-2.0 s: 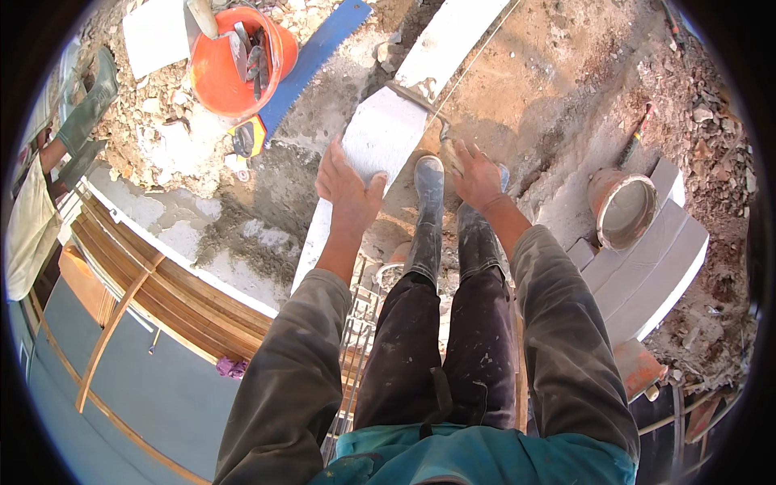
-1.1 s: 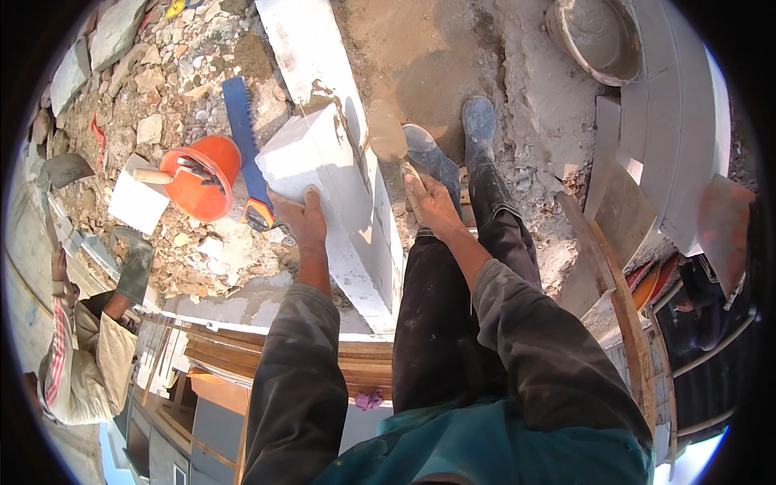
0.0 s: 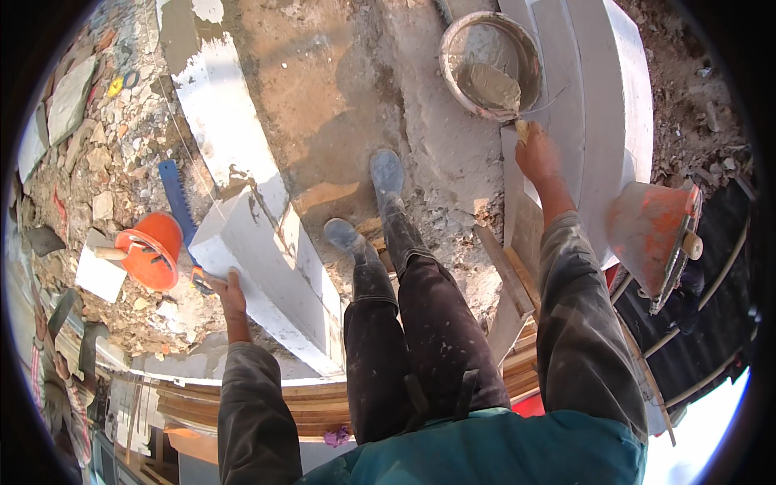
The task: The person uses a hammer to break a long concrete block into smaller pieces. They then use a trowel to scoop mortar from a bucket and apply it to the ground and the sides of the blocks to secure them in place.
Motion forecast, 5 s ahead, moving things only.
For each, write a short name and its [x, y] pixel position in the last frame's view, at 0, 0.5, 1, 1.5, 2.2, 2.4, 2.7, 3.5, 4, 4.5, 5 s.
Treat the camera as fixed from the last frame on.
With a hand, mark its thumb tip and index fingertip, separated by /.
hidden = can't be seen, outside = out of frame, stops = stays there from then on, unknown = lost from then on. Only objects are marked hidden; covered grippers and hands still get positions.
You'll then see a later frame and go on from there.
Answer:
mortar trowel with wooden handle: [502, 95] [485, 90] [355, 200] [306, 271] [288, 217] [274, 219] [278, 220] [308, 287] [285, 223] [263, 180] [294, 219]
right hand: [524, 137]/[529, 125] [499, 133]/[508, 113] [383, 237]/[388, 215] [331, 299]/[333, 274] [311, 252]/[314, 229] [299, 250]/[299, 222] [303, 258]/[302, 227] [336, 303]/[331, 290] [312, 259]/[314, 235] [300, 227]/[305, 198] [319, 253]/[321, 228]

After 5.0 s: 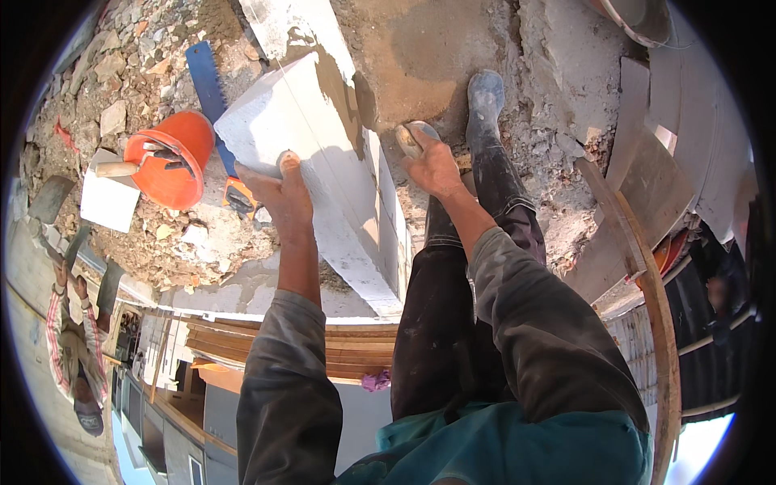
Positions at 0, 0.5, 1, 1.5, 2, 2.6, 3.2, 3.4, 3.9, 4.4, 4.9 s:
mortar trowel with wooden handle: [373, 112] [327, 52] [388, 214] [360, 101] [421, 157] [376, 200] [375, 181] [393, 165] [387, 211] [340, 78] [712, 135]
left hand: [290, 157]/[240, 162] [296, 152]/[255, 150] [293, 149]/[245, 148] [302, 144]/[255, 145] [311, 136]/[250, 147] [292, 138]/[253, 148] [283, 149]/[242, 146] [291, 142]/[250, 136] [285, 145]/[251, 140] [286, 146]/[234, 152] [283, 154]/[231, 161]
right hand: [405, 156]/[408, 126] [390, 107]/[390, 70] [416, 235]/[415, 216] [407, 173]/[401, 133] [448, 221]/[457, 187] [400, 245]/[397, 217] [405, 222]/[402, 191] [416, 213]/[413, 179] [414, 236]/[410, 223] [406, 158]/[401, 114] [686, 201]/[692, 183]

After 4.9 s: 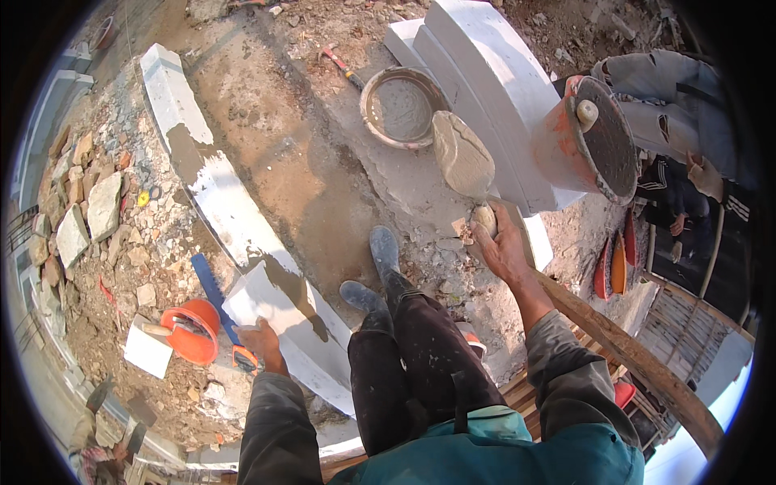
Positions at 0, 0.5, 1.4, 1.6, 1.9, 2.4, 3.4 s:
mortar trowel with wooden handle: [466, 165] [407, 132] [400, 180] [384, 244] [333, 320] [336, 328] [321, 321]
left hand: [259, 321]/[230, 328] [253, 299]/[222, 274] [236, 121]/[258, 83] [265, 100]/[295, 69] [322, 93]/[358, 72] [343, 138]/[373, 107] [356, 115]/[385, 92]
right hand: [470, 226]/[479, 207] [411, 157]/[418, 159] [365, 214]/[386, 218] [342, 250]/[356, 263] [317, 297]/[313, 296] [330, 319]/[324, 313] [320, 314]/[315, 309]

